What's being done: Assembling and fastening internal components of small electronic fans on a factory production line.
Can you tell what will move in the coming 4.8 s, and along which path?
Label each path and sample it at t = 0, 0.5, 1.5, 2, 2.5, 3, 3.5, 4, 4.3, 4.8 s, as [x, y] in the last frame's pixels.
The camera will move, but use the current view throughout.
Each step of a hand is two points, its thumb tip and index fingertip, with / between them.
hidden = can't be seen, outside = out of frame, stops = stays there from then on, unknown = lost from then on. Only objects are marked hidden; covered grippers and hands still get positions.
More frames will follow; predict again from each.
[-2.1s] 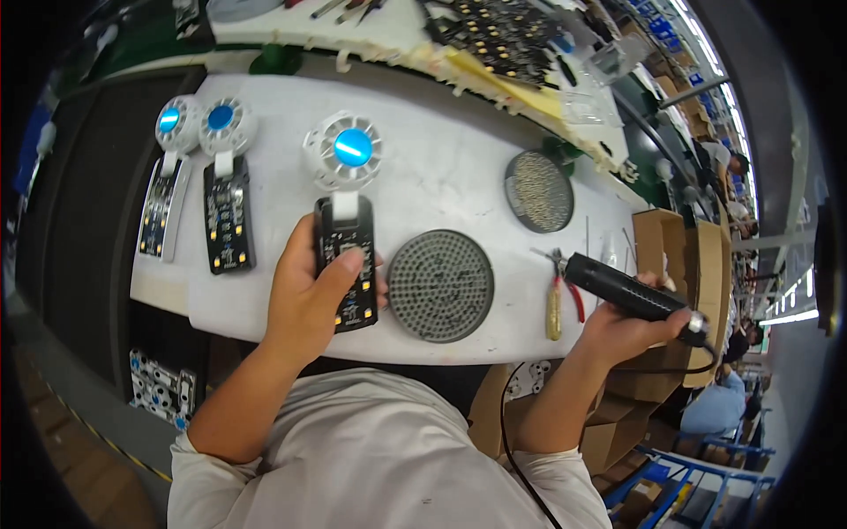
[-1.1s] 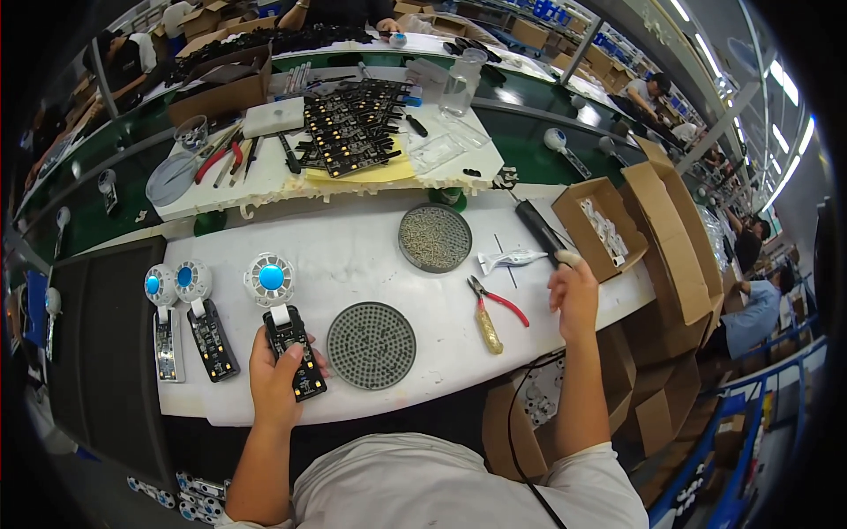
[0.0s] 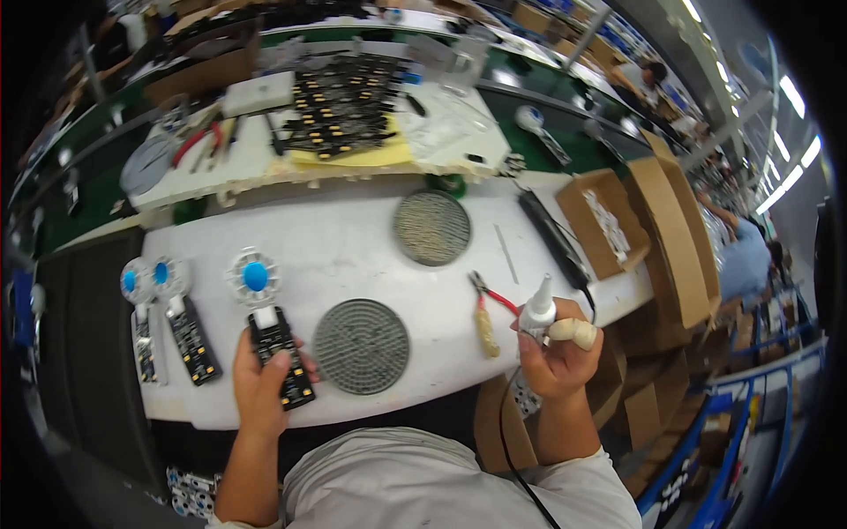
handheld fan with black handle and white-blue head: [269, 325] [275, 320] [261, 324] [255, 326] [269, 320] [269, 320] [269, 320] [269, 320] [269, 320] [270, 300]
black electric screwdriver: [552, 238] [552, 238] [563, 241] [561, 267] [498, 342] [410, 371] [405, 366] [401, 364] [507, 280] [558, 241]
blue and white glue tube: [539, 309] [255, 115] [245, 165] stops
left hand: [284, 351]/[278, 330] [290, 350]/[285, 324] [274, 350]/[277, 327] [273, 347]/[255, 314] [261, 344]/[243, 318] [425, 386]/[429, 350] [421, 381]/[432, 354] [390, 372]/[413, 366] [266, 369]/[261, 373] [288, 338]/[250, 300]
right hand: [523, 337]/[549, 324] [274, 136]/[288, 106] [586, 249]/[573, 250] [582, 303]/[562, 277] [555, 430]/[504, 354] [459, 454]/[418, 367] [445, 443]/[411, 366] [447, 445]/[404, 377] [508, 357]/[518, 305] [574, 276]/[584, 252]

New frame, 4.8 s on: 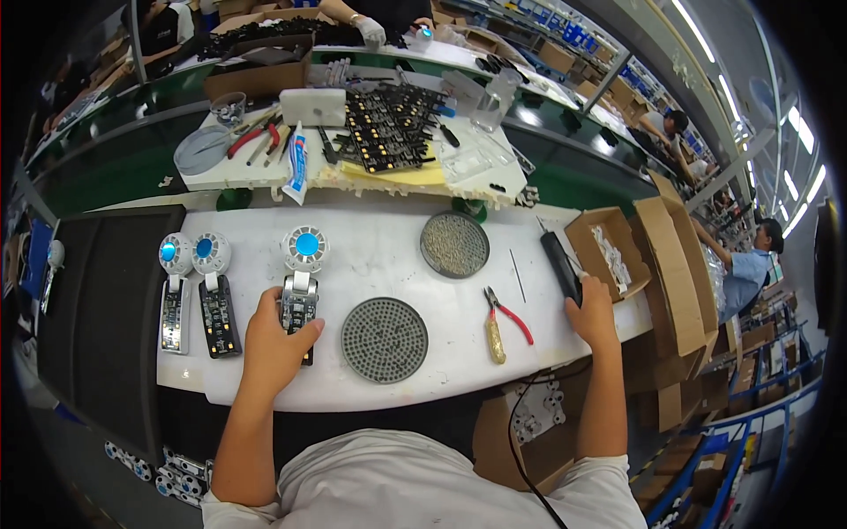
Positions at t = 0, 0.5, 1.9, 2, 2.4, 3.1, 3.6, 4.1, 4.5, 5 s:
handheld fan with black handle and white-blue head: [300, 291] [291, 307] [343, 360] [343, 361] [343, 356] [372, 350] [337, 346] [324, 360] [304, 352] [311, 368]
black electric screwdriver: [561, 267] hidden [547, 286] stops
clear plastic handle cover: [472, 164] [460, 167] [355, 398] [355, 399] [348, 392] [366, 380] [349, 387] [341, 397] [324, 391] [331, 408]
left hand: [312, 328]/[281, 289] [316, 329]/[297, 307] [358, 416]/[347, 351] [358, 418]/[349, 353] [353, 409]/[345, 347] [375, 396]/[352, 342] [340, 390]/[357, 337] [334, 397]/[356, 347] [300, 380]/[333, 343] [317, 404]/[348, 373]
right hand: [574, 299]/[584, 277] [483, 173]/[473, 161] [392, 399]/[394, 378] [391, 402]/[393, 383] [385, 399]/[387, 381] [385, 392]/[406, 390] [357, 436]/[368, 416] [351, 442]/[361, 416] [342, 427]/[358, 399] [350, 438]/[365, 407]

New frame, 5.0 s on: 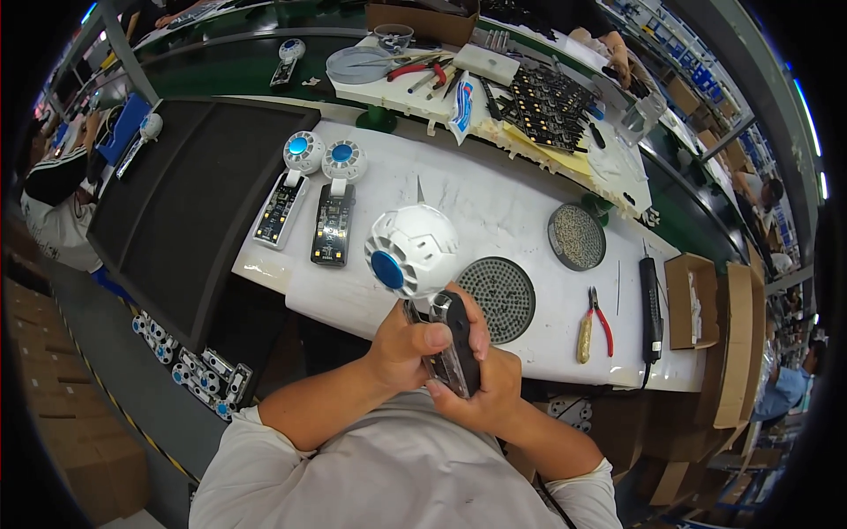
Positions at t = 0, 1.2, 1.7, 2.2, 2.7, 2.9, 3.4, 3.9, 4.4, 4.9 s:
handheld fan with black handle and white-blue head: [426, 302] [408, 328] [390, 317] [631, 223] [686, 179] [726, 224] stops
handheld fan with black handle and white-blue head: [336, 200] [336, 200] [336, 200] [336, 200] [341, 198] [367, 200] [372, 262] [418, 288] [457, 275] [451, 293]
clear plastic handle cover: [442, 346] [455, 352] [430, 350] [645, 276] hidden hidden hidden hidden hidden hidden
clear plastic handle cover: hidden hidden hidden hidden hidden hidden [622, 164] [658, 141] [480, 301] [455, 324]
left hand: [439, 336]/[469, 317] [477, 394]/[490, 326] [373, 364]/[469, 338] [378, 300]/[364, 255] [352, 248]/[331, 205] [373, 251]/[348, 213] [406, 321]/[406, 286] [438, 325]/[433, 297] [463, 314]/[446, 258] [468, 326]/[447, 267]
right hand: [428, 386]/[457, 359] [454, 390]/[457, 356] [425, 389]/[464, 341] [629, 294]/[647, 279] [658, 206]/[668, 220] [662, 186]/[671, 195] [628, 173]/[630, 164] [660, 160]/[663, 154] [484, 328]/[492, 304] [470, 340]/[485, 324]

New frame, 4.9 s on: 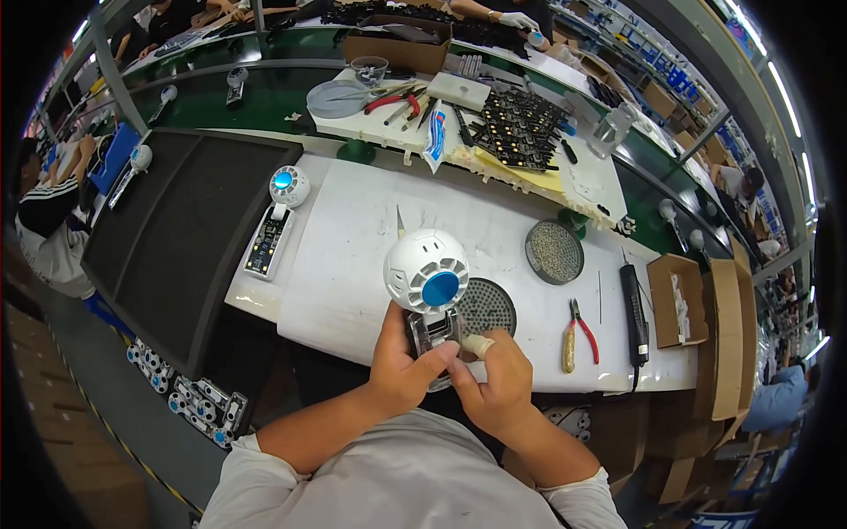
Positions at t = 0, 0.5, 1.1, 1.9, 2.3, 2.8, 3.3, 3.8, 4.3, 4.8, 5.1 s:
handheld fan with black handle and white-blue head: [431, 315] [446, 325] [468, 349] [431, 320] [424, 318] [432, 315] [455, 328] [456, 327] [460, 333] [702, 212] [656, 199]
clear plastic handle cover: [438, 344] [450, 358] [466, 392] [446, 369] [439, 366] [448, 360] [468, 374] [462, 369] [460, 367] [688, 226] hidden
left hand: [450, 344]/[428, 290] [462, 363]/[457, 307] [475, 401]/[490, 354] [442, 356]/[469, 311] [447, 339]/[458, 322] [465, 342]/[464, 328] [490, 414]/[492, 333] [457, 354]/[482, 325] [431, 327]/[481, 327] [367, 282]/[363, 293] [354, 288]/[344, 302]
right hand: [454, 358]/[467, 342] [439, 406]/[437, 360] [452, 425]/[450, 383] [425, 422]/[443, 388] [424, 410]/[447, 381] [429, 412]/[447, 382] [460, 447]/[451, 376] [434, 431]/[448, 370] [455, 404]/[458, 374] [675, 236]/[681, 248] [648, 216]/[659, 221]

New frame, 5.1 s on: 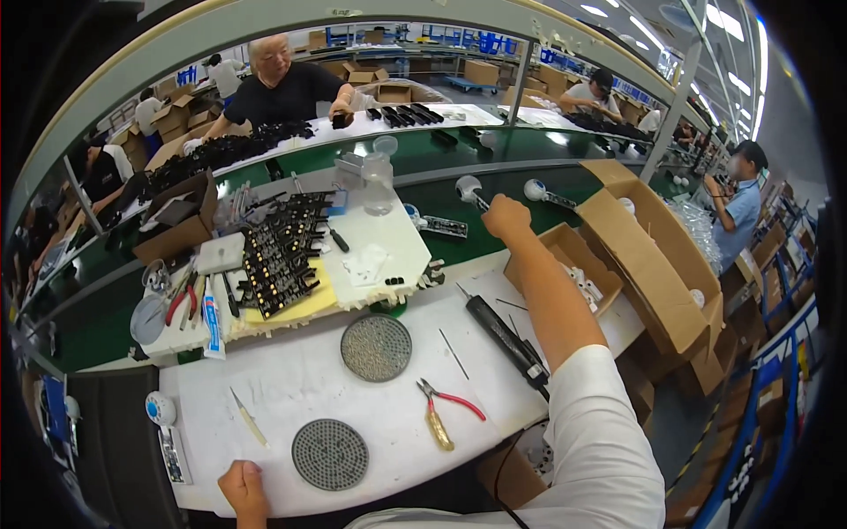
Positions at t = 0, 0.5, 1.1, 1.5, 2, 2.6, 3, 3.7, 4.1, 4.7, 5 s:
handheld fan with white handle and white-blue head: [168, 436] [168, 436] [168, 436] [168, 436] [168, 436] [168, 436] [168, 436] [168, 436] [175, 433] [195, 448] [253, 446]
bunch of clear plastic covers: hidden hidden [711, 252] [703, 246] [714, 226] [700, 206] [512, 252] [349, 275] stops
left hand: [247, 463]/[253, 473] [262, 469]/[268, 478] [286, 437]/[280, 430] [298, 391]/[292, 389] [326, 382]/[322, 385] [336, 427]/[332, 434] [306, 514]/[301, 514] [186, 458]/[177, 456] [174, 425]/[154, 420] [182, 435]/[197, 424] [243, 452]/[253, 430]
right hand: [485, 216]/[501, 210] [533, 232]/[537, 227] [709, 251]/[721, 258] [697, 242]/[707, 253] [709, 223]/[708, 233] [701, 207]/[704, 211] [531, 247]/[530, 246] [387, 237]/[386, 238] [392, 416]/[398, 405] [380, 421]/[387, 387] [396, 418]/[393, 392]

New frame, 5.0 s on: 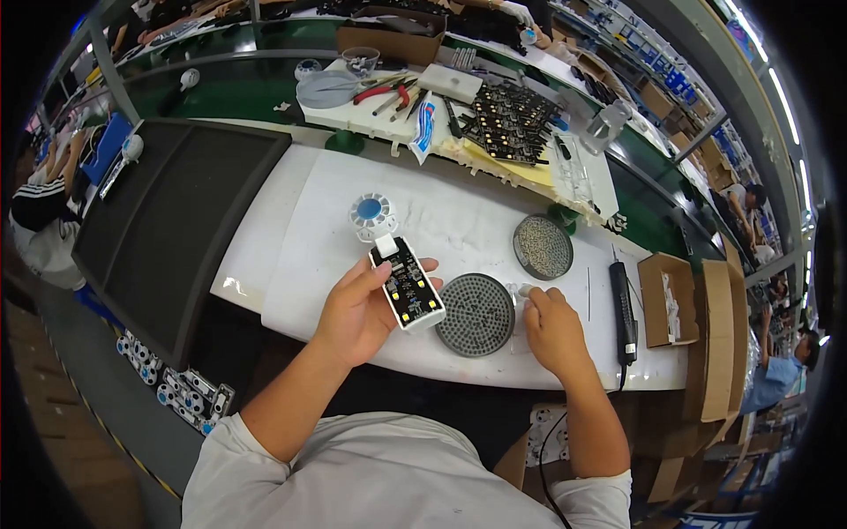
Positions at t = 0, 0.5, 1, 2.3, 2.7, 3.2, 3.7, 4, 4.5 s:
handheld fan with white handle and white-blue head: [394, 261] [425, 278] [456, 298] [489, 317] [457, 333] [413, 321] [212, 132] [271, 85] [312, 95]
clear plastic handle cover: [521, 307] [526, 317] [482, 340] [480, 359] [457, 376] [433, 350] [210, 160] [258, 102] hidden
left hand: [386, 259]/[403, 244] [395, 278]/[432, 275] [428, 305]/[454, 275] [489, 342]/[500, 321] [457, 350]/[473, 338] [425, 356]/[441, 333] [213, 146]/[222, 169] [264, 85]/[261, 103] [316, 98]/[302, 111]
right hand: [523, 316]/[532, 293] [525, 335]/[534, 307] [486, 370]/[505, 327] [469, 403]/[469, 368] [452, 404]/[462, 349] [445, 374]/[441, 329] [498, 380]/[493, 366] [491, 369]/[493, 362] [495, 387]/[498, 382]

